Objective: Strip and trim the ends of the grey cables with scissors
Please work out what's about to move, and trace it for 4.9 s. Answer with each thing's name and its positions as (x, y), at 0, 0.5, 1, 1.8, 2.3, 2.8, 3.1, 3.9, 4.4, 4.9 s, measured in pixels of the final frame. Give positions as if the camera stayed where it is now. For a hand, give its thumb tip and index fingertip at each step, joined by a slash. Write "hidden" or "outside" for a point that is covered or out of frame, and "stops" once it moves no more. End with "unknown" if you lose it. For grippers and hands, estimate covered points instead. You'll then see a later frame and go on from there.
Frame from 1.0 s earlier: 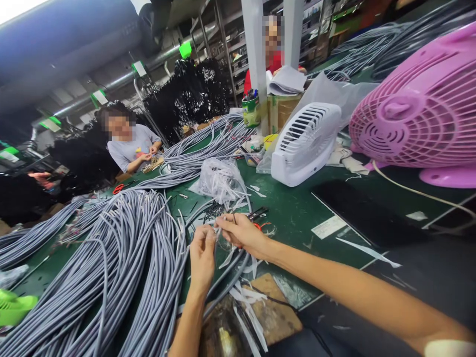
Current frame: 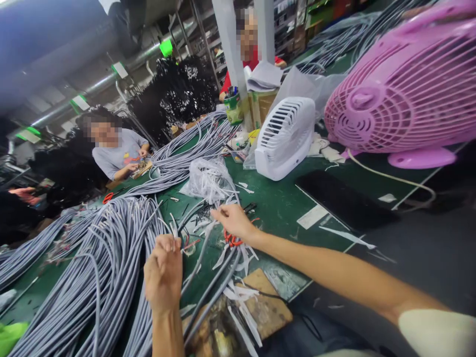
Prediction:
grey cable: (181, 244) (198, 238) (197, 237) (197, 241) (192, 240) (192, 243) (194, 242) (196, 245) (197, 241) (200, 245)
small thin metal cutting tool: (223, 211) (213, 227) (219, 225) (215, 234) (238, 194) (216, 238) (218, 239) (219, 237) (225, 229) (218, 242)
left hand: (172, 247)/(179, 256) (201, 239)/(179, 221) (198, 239)/(189, 238) (197, 243)/(189, 226) (197, 241)/(192, 239) (191, 244)/(194, 246) (193, 244)/(195, 247) (200, 244)/(198, 237) (196, 241)/(199, 244) (197, 241)/(198, 249)
right hand: (204, 210)/(222, 221) (196, 233)/(204, 234) (202, 233)/(198, 235) (198, 241)/(198, 246) (223, 195)/(223, 200) (203, 232)/(211, 235) (202, 233)/(212, 236) (201, 237)/(209, 245) (207, 226)/(212, 233) (199, 244)/(208, 254)

